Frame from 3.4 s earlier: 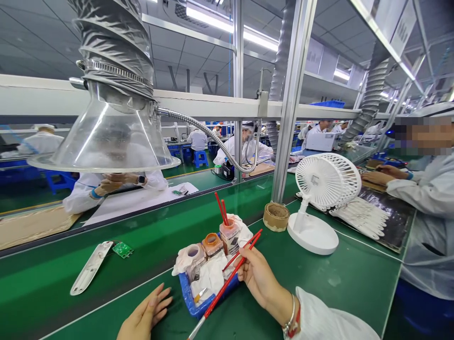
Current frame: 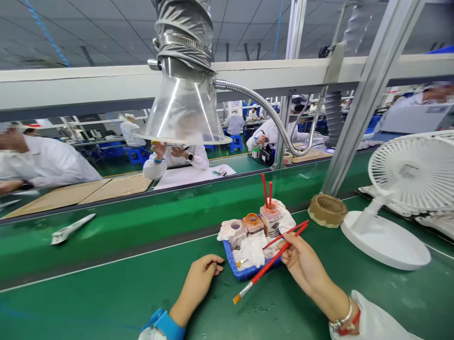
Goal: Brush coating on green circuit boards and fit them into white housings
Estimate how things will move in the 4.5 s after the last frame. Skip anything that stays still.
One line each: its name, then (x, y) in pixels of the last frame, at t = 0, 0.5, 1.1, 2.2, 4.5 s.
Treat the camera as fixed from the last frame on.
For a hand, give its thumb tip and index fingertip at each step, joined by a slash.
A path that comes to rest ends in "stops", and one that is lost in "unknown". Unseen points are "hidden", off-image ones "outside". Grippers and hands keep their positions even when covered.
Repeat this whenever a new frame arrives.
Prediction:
left hand: (217, 263)/(224, 262) (216, 267)/(224, 265) (220, 260)/(224, 265) (215, 252)/(220, 277) (221, 259)/(222, 252)

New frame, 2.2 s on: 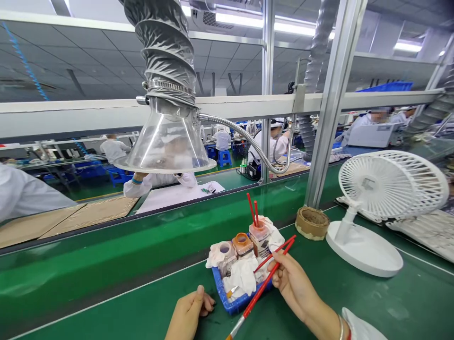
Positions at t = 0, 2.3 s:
left hand: (204, 283)/(210, 313) (212, 290)/(213, 280)

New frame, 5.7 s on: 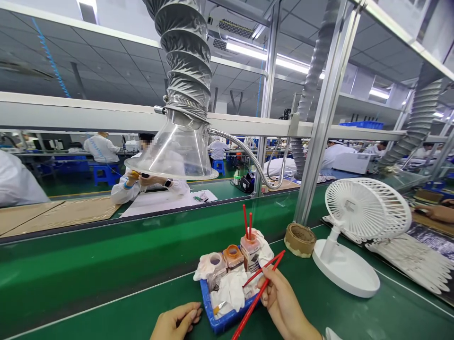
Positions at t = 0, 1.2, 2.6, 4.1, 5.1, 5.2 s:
left hand: (200, 307)/(204, 311) (192, 304)/(195, 297) (192, 294)/(187, 314) (184, 292)/(190, 289) (188, 307)/(194, 292) (189, 306)/(195, 293)

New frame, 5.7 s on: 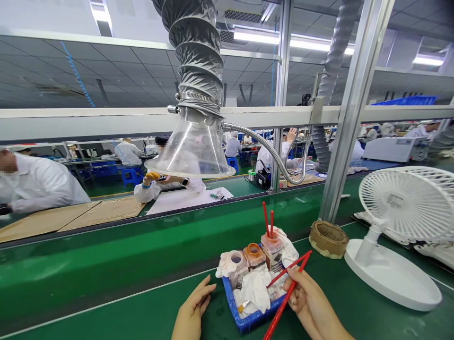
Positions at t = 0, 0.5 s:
left hand: (210, 295)/(215, 287) (202, 313)/(215, 293)

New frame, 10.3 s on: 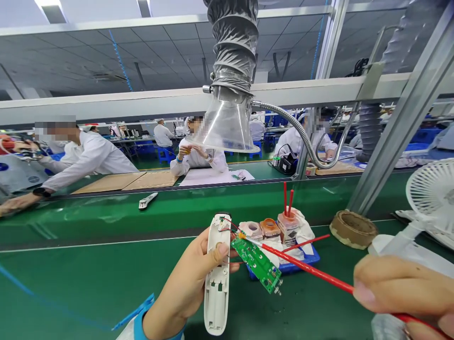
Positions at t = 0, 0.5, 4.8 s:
long red-handled brush: hidden (363, 239) (400, 222)
white housing with wired green circuit board: (218, 274) (210, 265) (238, 195)
left hand: (232, 243)/(233, 234) (222, 232)/(221, 230) (219, 194)/(220, 196)

